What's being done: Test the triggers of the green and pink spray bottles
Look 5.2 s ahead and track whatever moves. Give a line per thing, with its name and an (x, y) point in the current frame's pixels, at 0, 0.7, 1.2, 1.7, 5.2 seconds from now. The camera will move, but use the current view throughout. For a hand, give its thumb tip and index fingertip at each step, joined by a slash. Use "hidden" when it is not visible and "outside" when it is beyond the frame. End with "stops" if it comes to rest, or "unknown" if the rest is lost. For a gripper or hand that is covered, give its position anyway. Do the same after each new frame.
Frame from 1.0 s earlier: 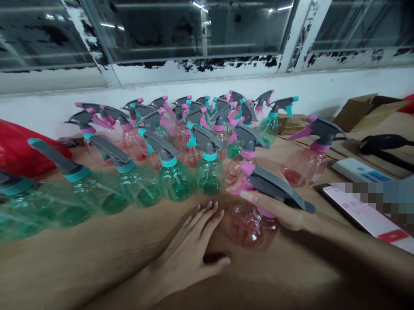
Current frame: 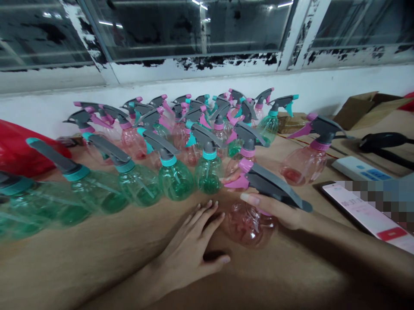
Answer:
right hand: (241, 198)/(227, 199) (241, 198)/(224, 186) (242, 197)/(231, 202) (244, 195)/(233, 198) (244, 198)/(235, 192)

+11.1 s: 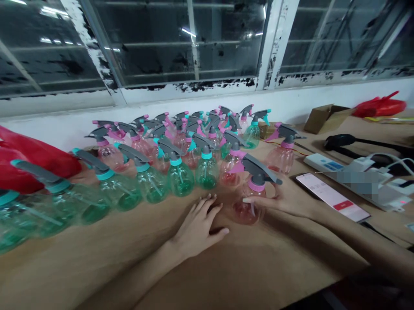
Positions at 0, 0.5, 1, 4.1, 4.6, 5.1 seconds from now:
pink spray bottle with grey head: (250, 196) (269, 170) (256, 156) (252, 151) stops
pink spray bottle with grey head: (282, 154) (282, 154) (282, 154) (243, 197) stops
left hand: (227, 232)/(222, 206) (245, 228)/(242, 205) (251, 224)/(248, 201) (220, 240)/(215, 205) stops
right hand: (245, 200)/(237, 173) (270, 168)/(271, 159) (256, 153)/(259, 144) (232, 182)/(235, 189) (232, 188)/(224, 186) unknown

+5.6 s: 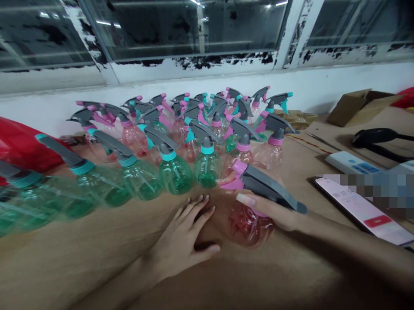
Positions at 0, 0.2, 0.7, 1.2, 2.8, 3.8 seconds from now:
right hand: (235, 198)/(229, 195) (235, 199)/(225, 191) (235, 200)/(226, 191) (235, 200)/(236, 195) (238, 200)/(231, 192) (237, 199)/(241, 195)

